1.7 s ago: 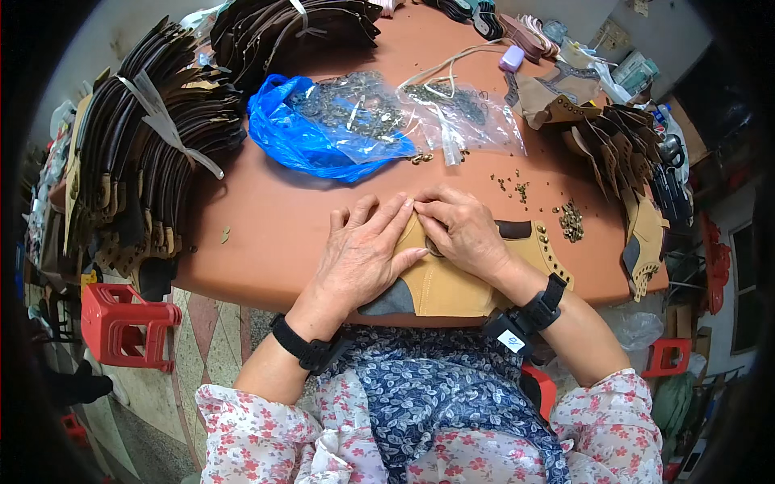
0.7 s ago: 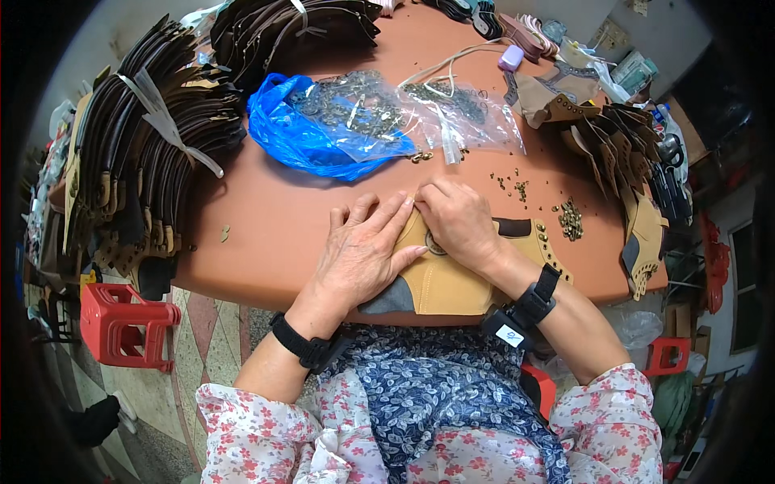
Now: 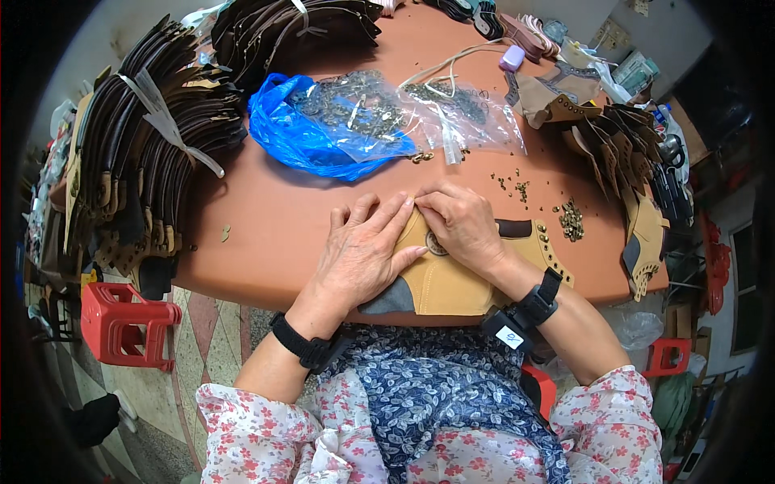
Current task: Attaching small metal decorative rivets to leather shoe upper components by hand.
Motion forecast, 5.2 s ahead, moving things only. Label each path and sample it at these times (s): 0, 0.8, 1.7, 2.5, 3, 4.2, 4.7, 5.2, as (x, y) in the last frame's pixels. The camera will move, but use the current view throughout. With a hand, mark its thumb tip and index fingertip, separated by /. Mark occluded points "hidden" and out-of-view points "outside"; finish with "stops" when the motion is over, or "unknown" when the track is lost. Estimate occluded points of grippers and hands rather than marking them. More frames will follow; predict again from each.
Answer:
small brass lace hook: hidden hidden (426, 158) (407, 209) stops
left hand: (416, 252)/(408, 200) (415, 250)/(405, 200) (415, 252)/(402, 201) (404, 243)/(403, 218) (403, 241)/(404, 210) (400, 237)/(403, 212) (396, 237)/(400, 213) (394, 240)/(399, 212)
right hand: (421, 206)/(423, 206) (430, 207)/(422, 197) (437, 159)/(433, 158) (423, 214)/(421, 208) (423, 215)/(420, 211) (425, 220)/(422, 211) (435, 213)/(434, 208) (495, 178)/(494, 172)

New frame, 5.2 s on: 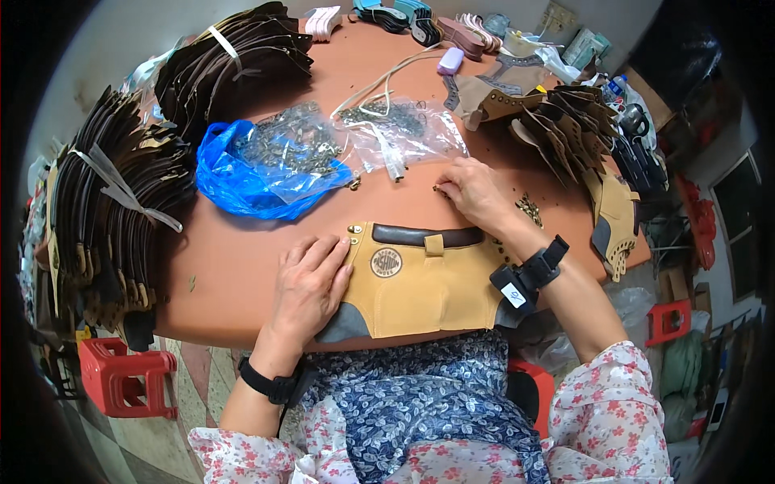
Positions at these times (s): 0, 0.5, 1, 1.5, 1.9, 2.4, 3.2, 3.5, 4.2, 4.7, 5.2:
tiny brass rivet: hidden hidden hidden (449, 189) (367, 231) (357, 235) (356, 235) (355, 237) (367, 232) (358, 237) (362, 233)
right hand: (442, 187)/(440, 181) (454, 186)/(452, 182) (453, 190)/(454, 187) (449, 187)/(452, 183) (374, 231)/(372, 226) (362, 234)/(365, 229) (362, 232)/(363, 232) (366, 240)/(364, 238) (373, 239)/(372, 227) (364, 241)/(369, 238) (367, 234)/(372, 231)

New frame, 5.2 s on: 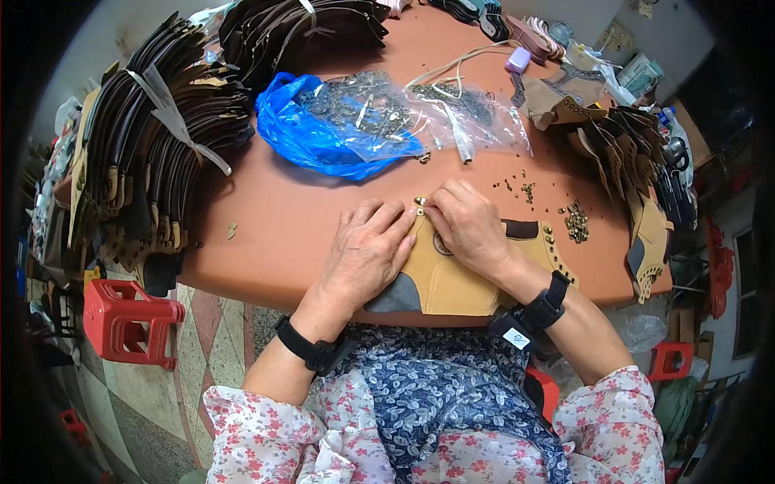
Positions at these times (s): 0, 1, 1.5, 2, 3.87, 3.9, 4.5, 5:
left hand: (409, 239)/(412, 212) (409, 239)/(412, 213) (407, 235)/(408, 205) (408, 236)/(405, 210) (405, 235)/(404, 208) (404, 236)/(404, 208) (394, 234)/(394, 205) (384, 233)/(384, 205)
right hand: (428, 209)/(433, 207) (429, 228)/(428, 221) (432, 218)/(430, 210) (425, 234)/(425, 213) (420, 241)/(425, 209) (420, 243)/(425, 211) (436, 226)/(439, 202) (466, 237)/(478, 214)

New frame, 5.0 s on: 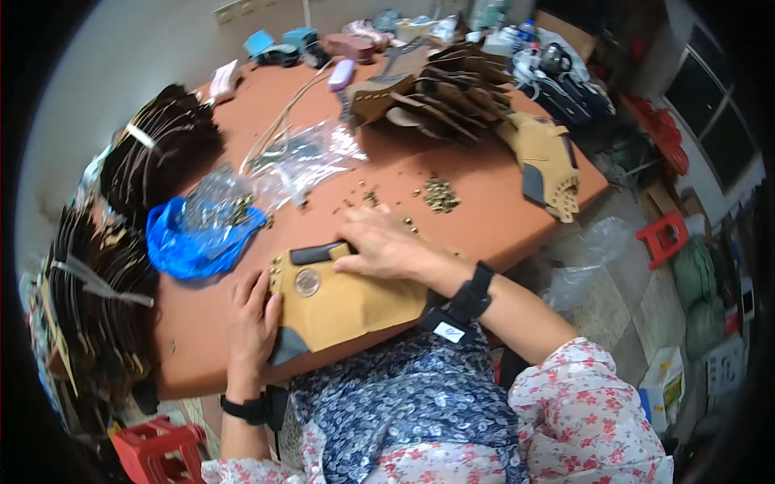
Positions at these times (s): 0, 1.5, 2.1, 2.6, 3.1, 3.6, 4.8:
tan leather shoe upper with round logo: (351, 290) (547, 155) stops
tan leather shoe upper with round logo: hidden (416, 70) (363, 61) (260, 103) (320, 238) (319, 240) (334, 279)
left hand: (275, 297)/(265, 275) (273, 305)/(258, 283) (279, 301)/(265, 279) (276, 293)/(240, 252) (296, 288)/(234, 215) (272, 268)/(267, 241) (333, 364)/(333, 335)
right hand: (337, 267)/(342, 241) (478, 78)/(478, 60) (395, 45)/(390, 39) (424, 42)/(396, 18) (416, 160)/(391, 143) (412, 176)/(387, 165) (374, 234)/(368, 200)

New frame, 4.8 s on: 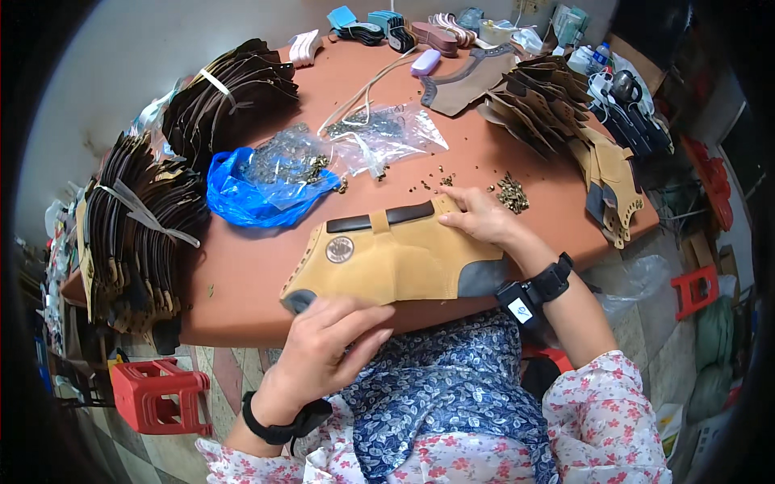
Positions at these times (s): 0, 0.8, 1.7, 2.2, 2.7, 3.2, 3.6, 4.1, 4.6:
small brass lace hook: hidden (498, 189) (474, 195) (450, 217) (450, 213) (449, 213) (438, 220) (441, 211) (448, 208)
left hand: (383, 339)/(390, 309) (444, 305)/(444, 257) (452, 299)/(447, 245) (456, 298)/(446, 240) (457, 292)/(451, 232) (457, 288)/(456, 236) (460, 287)/(460, 242) stops
right hand: (439, 221)/(437, 187) (498, 192)/(499, 189) (478, 196)/(479, 195) (458, 221)/(453, 215) (462, 223)/(453, 214) (458, 228)/(450, 218) (447, 228)/(446, 223) (449, 213)/(445, 205) (461, 221)/(452, 211)

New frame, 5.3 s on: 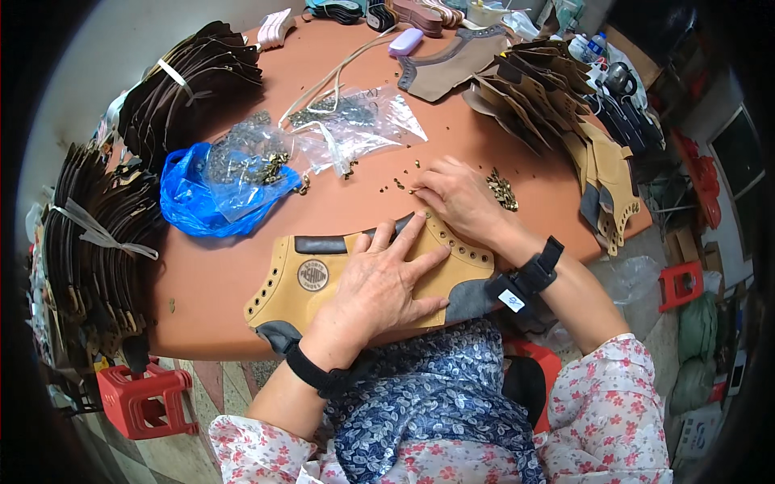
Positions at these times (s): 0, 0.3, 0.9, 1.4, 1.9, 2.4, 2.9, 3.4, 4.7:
tiny brass rivet: (412, 191) (409, 190) (435, 203) (428, 214) stops
right hand: (420, 193)/(421, 187) (416, 192)/(417, 189) (440, 207)/(445, 203) (433, 216)/(438, 212) (437, 226)/(434, 218) (451, 216)/(446, 206) (491, 207)/(493, 199) (488, 208)/(490, 198) (487, 213)/(485, 209)

